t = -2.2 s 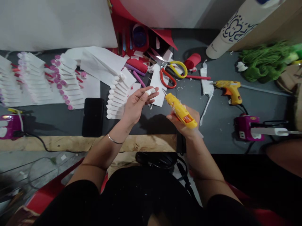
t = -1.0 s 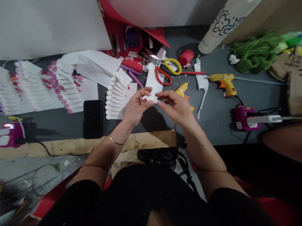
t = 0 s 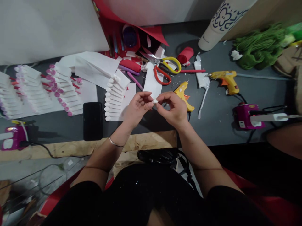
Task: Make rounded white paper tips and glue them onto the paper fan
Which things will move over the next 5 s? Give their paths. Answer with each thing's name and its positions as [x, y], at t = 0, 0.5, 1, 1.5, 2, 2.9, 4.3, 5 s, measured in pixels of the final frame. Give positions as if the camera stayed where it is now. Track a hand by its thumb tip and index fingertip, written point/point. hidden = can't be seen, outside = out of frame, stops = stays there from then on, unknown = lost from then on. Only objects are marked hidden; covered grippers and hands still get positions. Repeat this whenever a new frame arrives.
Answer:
left hand: [156, 105]/[152, 98] [152, 101]/[149, 103] [158, 108]/[155, 97] [156, 108]/[156, 98] [157, 111]/[157, 98] [154, 104]/[149, 103] [156, 104]/[153, 102] [158, 106]/[153, 100]

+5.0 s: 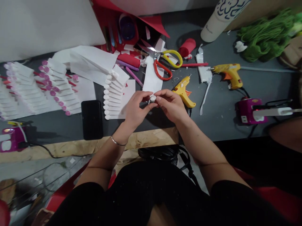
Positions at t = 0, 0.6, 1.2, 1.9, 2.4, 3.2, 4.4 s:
small rounded white paper tip: [153, 99] [154, 100] [154, 101] [159, 94] [161, 90] [155, 98] [147, 95]
left hand: [159, 104]/[153, 97] [157, 110]/[156, 95] [158, 112]/[158, 97] [144, 99]/[150, 83] [145, 93]/[145, 87] [148, 95]/[149, 101] [147, 90]/[146, 99]
right hand: [155, 98]/[153, 97] [156, 100]/[158, 96] [157, 100]/[158, 98] [157, 94]/[158, 94] [161, 90]/[160, 95] [152, 100]/[153, 97] [171, 92]/[171, 88]

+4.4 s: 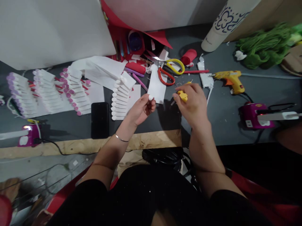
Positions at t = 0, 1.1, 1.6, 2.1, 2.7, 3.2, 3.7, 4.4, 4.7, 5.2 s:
yellow hot glue gun: [184, 94] [195, 85] [172, 110] [168, 112] [168, 112] [170, 111] [170, 98] [170, 100] stops
small rounded white paper tip: [151, 97] [151, 95] [149, 98] [146, 97] [146, 97] [144, 95] [117, 85] [122, 84] [122, 85] [120, 81]
left hand: [152, 92]/[150, 101] [152, 97]/[150, 95] [152, 100]/[147, 97] [150, 100]/[145, 97] [150, 99]/[145, 96] [145, 95]/[142, 95] [122, 90]/[118, 87] [122, 87]/[123, 85] [122, 87]/[121, 85] [122, 84]/[114, 76]
right hand: [174, 94]/[174, 91] [185, 96]/[191, 93] [161, 118]/[167, 122] [157, 118]/[166, 121] [156, 119]/[169, 121] [157, 121]/[166, 116] [161, 106]/[170, 103] [164, 106]/[169, 103] [164, 107]/[169, 104] [162, 109]/[170, 106]

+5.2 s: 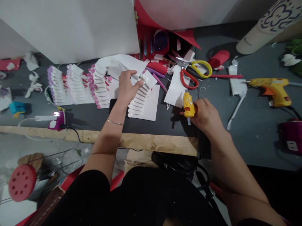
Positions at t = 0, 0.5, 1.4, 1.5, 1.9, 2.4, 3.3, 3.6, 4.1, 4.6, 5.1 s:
yellow hot glue gun: [188, 104] [189, 105] [191, 103] [191, 102] [193, 98] [197, 102] [202, 93] [204, 90] [204, 90] [195, 99] [213, 97]
white paper fan with white tips: [141, 97] [142, 98] [142, 93] stops
small white paper sheet: [176, 88] [176, 88] [176, 88] [176, 88] [176, 88] [176, 88] [175, 84] [172, 86] [167, 100] [170, 124] [171, 106]
left hand: [142, 82]/[135, 73] [147, 100]/[134, 75] [145, 91]/[143, 84] [153, 98]/[155, 93] [182, 116]/[187, 117] [202, 117]/[203, 112] [178, 130]/[172, 134] [170, 124]/[171, 125] [170, 124]/[168, 107] [166, 118]/[159, 124] [173, 114]/[167, 110]
right hand: [180, 112]/[189, 109] [180, 112]/[189, 109] [182, 109]/[190, 108] [184, 108]/[191, 106] [188, 108]/[192, 102] [209, 100]/[196, 91] [169, 100]/[170, 99] [164, 105]/[165, 87] [178, 116]/[177, 115] [194, 115]/[197, 106] [215, 108]/[215, 102]

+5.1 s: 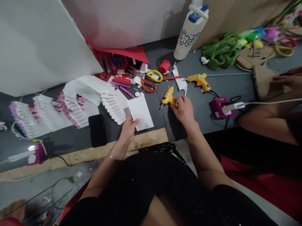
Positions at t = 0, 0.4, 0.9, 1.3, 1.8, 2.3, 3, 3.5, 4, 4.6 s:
small white paper sheet: [141, 112] [143, 122] [150, 112] [154, 128] [177, 116] [171, 114] [149, 112] [147, 114] [152, 113] [153, 111]
red and yellow handled scissors: [147, 76] [147, 77] [168, 85] [168, 113] [210, 117] [209, 116] [173, 116] [181, 122] [174, 146] [175, 145]
left hand: [141, 119]/[139, 116] [141, 119]/[140, 124] [141, 124]/[146, 121] [147, 132]/[153, 130] [142, 111]/[140, 114] [156, 80]/[152, 83] [154, 115]/[149, 114] [152, 120]/[150, 121] [156, 124]/[153, 124] [154, 123]/[152, 126]
right hand: [172, 105]/[171, 100] [149, 83]/[148, 76] [163, 95]/[164, 87] [156, 122]/[164, 110] [187, 119]/[203, 115] [185, 116]/[196, 113] [159, 115]/[166, 110] [172, 120]/[170, 119] [169, 151]/[172, 151] [171, 150]/[172, 151]

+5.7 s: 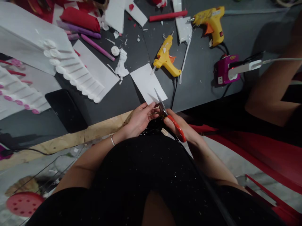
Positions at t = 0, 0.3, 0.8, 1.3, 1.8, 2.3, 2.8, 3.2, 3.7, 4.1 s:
small white paper sheet: [149, 84] [149, 84] [149, 85] [151, 91] [150, 92] [149, 93] [147, 92] [145, 90] [147, 92] [149, 92]
left hand: [156, 102]/[156, 105] [155, 103]/[155, 105] [154, 100]/[153, 104] [152, 96]/[151, 96] [153, 96]/[153, 96] [154, 97]/[154, 97] [154, 98]/[153, 97] [153, 95]/[152, 96] [151, 92]/[150, 93] [153, 94]/[152, 94]
right hand: [161, 118]/[158, 117] [162, 118]/[162, 119] [162, 119]/[163, 120] stops

